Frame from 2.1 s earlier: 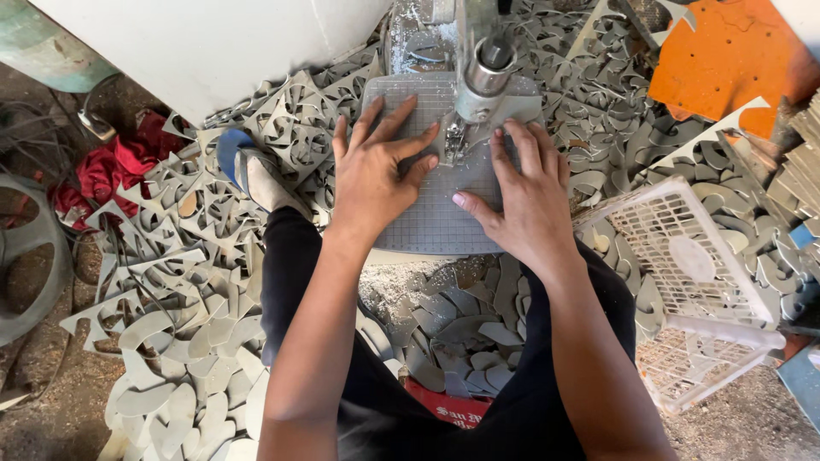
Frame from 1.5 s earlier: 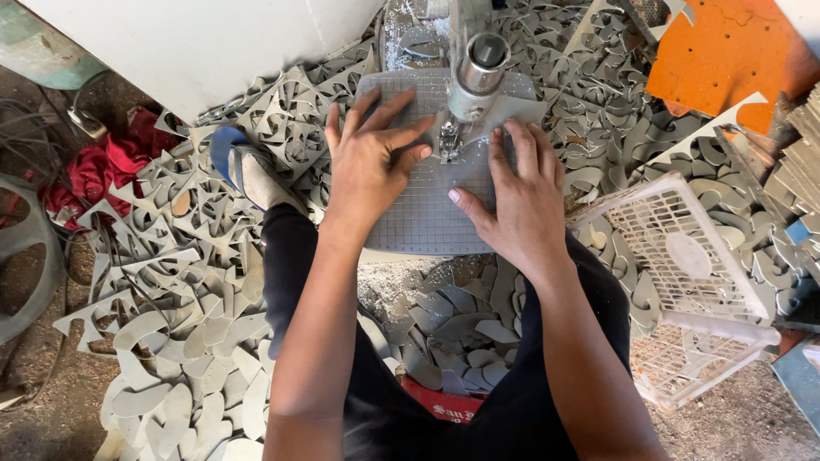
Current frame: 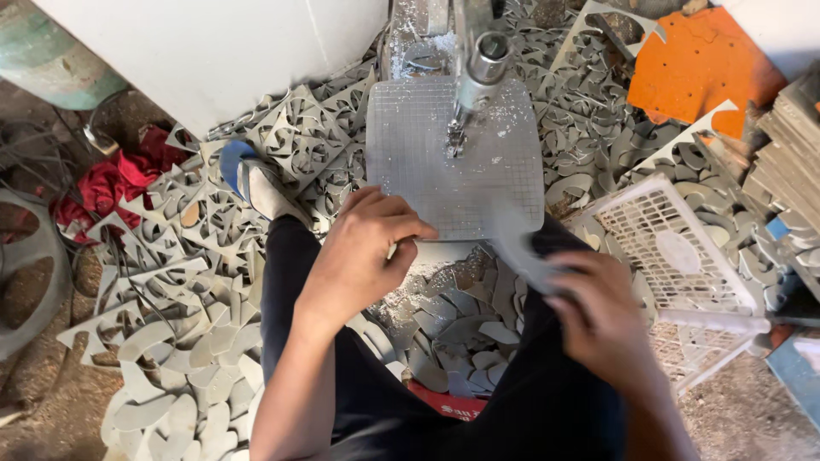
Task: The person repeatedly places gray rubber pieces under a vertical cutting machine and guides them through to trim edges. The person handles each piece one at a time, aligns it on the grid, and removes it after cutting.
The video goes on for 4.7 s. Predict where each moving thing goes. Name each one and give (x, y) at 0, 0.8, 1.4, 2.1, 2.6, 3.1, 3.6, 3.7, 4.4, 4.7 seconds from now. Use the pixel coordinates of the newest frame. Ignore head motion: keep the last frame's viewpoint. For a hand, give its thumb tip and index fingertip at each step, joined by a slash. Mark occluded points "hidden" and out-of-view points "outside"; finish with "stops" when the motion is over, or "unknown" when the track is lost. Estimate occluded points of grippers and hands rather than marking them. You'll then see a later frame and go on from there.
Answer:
curved gray rubber piece: hidden hidden hidden (491, 227) (488, 214) (501, 212) (466, 205) (465, 199) (462, 186) (462, 185)
left hand: (408, 243)/(427, 239) (434, 309)/(432, 278) (440, 293)/(431, 262) (452, 262)/(462, 230) (449, 223)/(443, 225) (456, 220)/(454, 185) (449, 221)/(437, 195) (458, 222)/(436, 192) (465, 211)/(435, 168) (464, 210)/(434, 167)
right hand: (554, 303)/(558, 286) (504, 195)/(507, 181) (504, 204)/(503, 191) (551, 220)/(531, 194) (533, 213)/(557, 175) (533, 221)/(516, 195) (486, 235)/(482, 206) (484, 232)/(480, 201) (486, 220)/(491, 184) (485, 217)/(491, 183)

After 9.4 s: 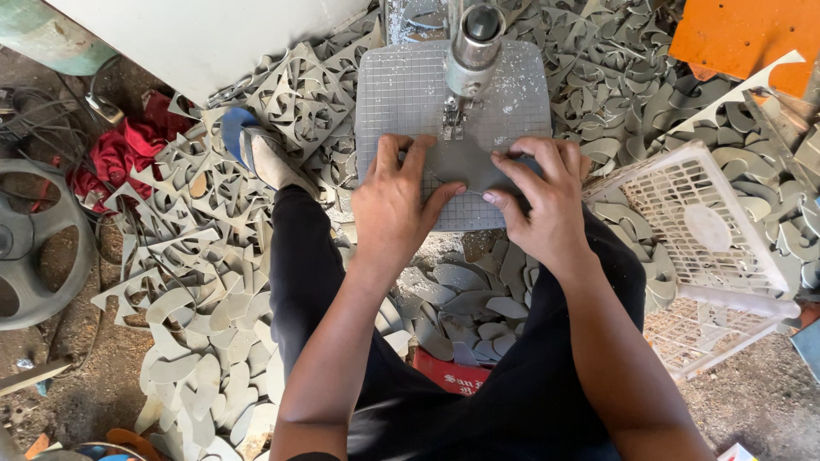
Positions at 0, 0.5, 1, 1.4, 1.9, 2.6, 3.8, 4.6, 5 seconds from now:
left hand: (463, 190)/(427, 141) (462, 189)/(428, 139) (457, 182)/(428, 132) (449, 181)/(428, 129) (458, 174)/(422, 136) (455, 164)/(426, 123) (451, 149)/(407, 100) (467, 174)/(425, 114) (464, 172)/(429, 109)
right hand: (486, 193)/(496, 161) (484, 194)/(495, 160) (477, 192)/(491, 162) (468, 192)/(483, 164) (469, 183)/(485, 161) (463, 180)/(490, 146) (478, 189)/(507, 167) (498, 208)/(514, 180) (485, 204)/(507, 188)

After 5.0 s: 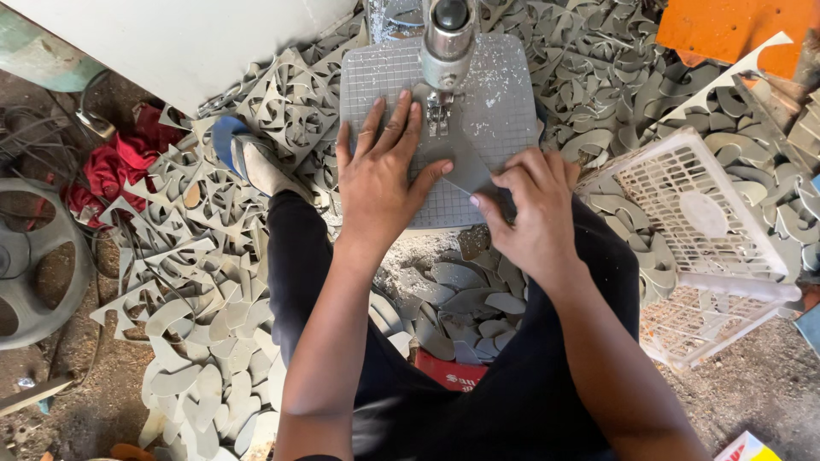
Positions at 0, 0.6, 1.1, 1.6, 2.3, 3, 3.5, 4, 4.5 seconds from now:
curved gray rubber piece: (459, 156) (457, 154) (455, 153) (451, 152) (445, 149) (438, 146) (433, 147) (433, 142) (431, 139)
left hand: (453, 169)/(415, 108) (444, 158)/(413, 100) (444, 155)/(409, 99) (439, 152)/(405, 100) (430, 138)/(399, 105) (448, 186)/(414, 120) (442, 175)/(416, 114) (438, 162)/(413, 115) (443, 167)/(418, 124)
right hand: (476, 201)/(497, 183) (466, 197)/(488, 189) (461, 196)/(485, 186) (459, 207)/(478, 159) (444, 207)/(478, 116) (426, 202)/(469, 128) (447, 203)/(474, 127) (452, 189)/(475, 130) (453, 186)/(473, 124)

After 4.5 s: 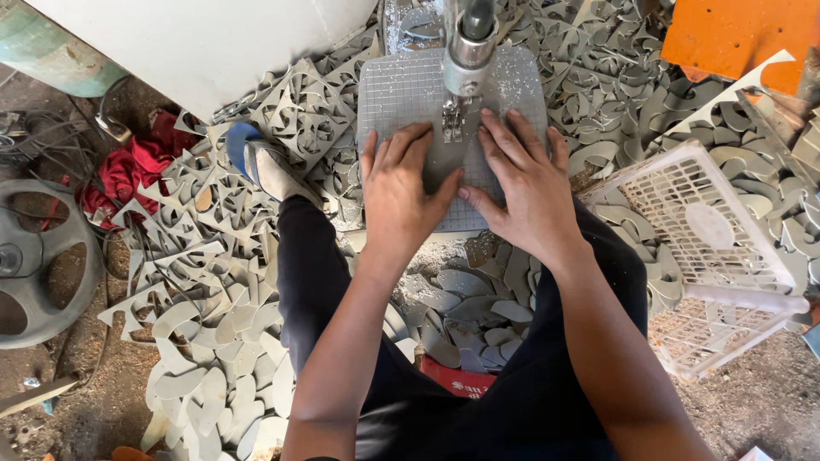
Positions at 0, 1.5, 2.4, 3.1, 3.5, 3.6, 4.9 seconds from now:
curved gray rubber piece: (443, 146) (447, 124) (451, 119) (417, 85) (361, 109) (371, 131) hidden
left hand: (454, 174)/(431, 132) (435, 150)/(418, 115) (433, 137)/(408, 103) (409, 119)/(378, 108) (341, 149)/(331, 158) (332, 176)/(322, 181) (472, 291)/(460, 254)
right hand: (464, 193)/(485, 133) (476, 191)/(484, 147) (475, 195)/(489, 150) (488, 181)/(501, 164) (592, 133)/(614, 100) (546, 164)/(544, 142) (513, 165)/(537, 122)

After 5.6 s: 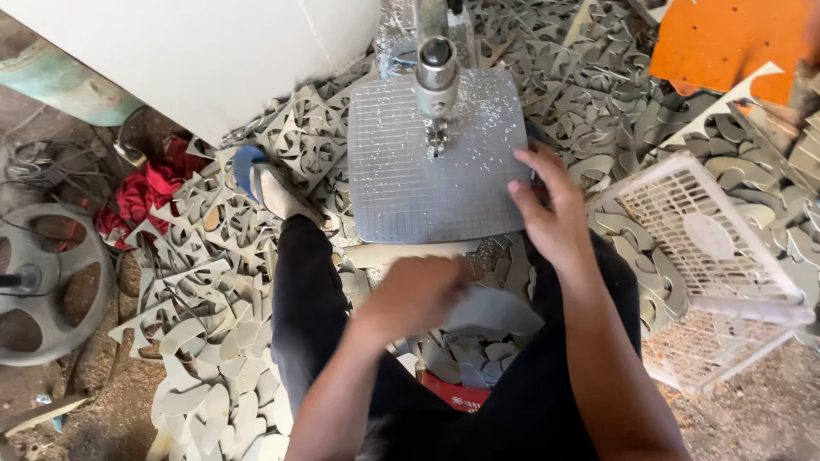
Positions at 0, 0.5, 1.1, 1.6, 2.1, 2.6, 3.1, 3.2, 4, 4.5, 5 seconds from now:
curved gray rubber piece: (487, 311) (474, 211) (517, 206) (471, 205) (453, 177) (451, 169) (450, 167) (450, 166) (447, 164) (450, 164) (457, 165)
left hand: (462, 294)/(464, 281) (424, 212)/(416, 188) (504, 250)/(493, 207) (433, 235)/(437, 211) (415, 201)/(415, 176) (420, 190)/(419, 166) (421, 188)/(419, 166) (421, 186)/(420, 167) (410, 175)/(417, 152) (447, 184)/(409, 150) (455, 183)/(409, 141)
right hand: (514, 182)/(520, 151) (512, 206)/(511, 185) (535, 226)/(546, 226) (508, 215)/(517, 195) (473, 198)/(484, 169) (473, 184)/(484, 155) (472, 182)/(484, 152) (470, 182)/(484, 153) (460, 185)/(490, 164) (456, 183)/(486, 174) (474, 190)/(493, 149)

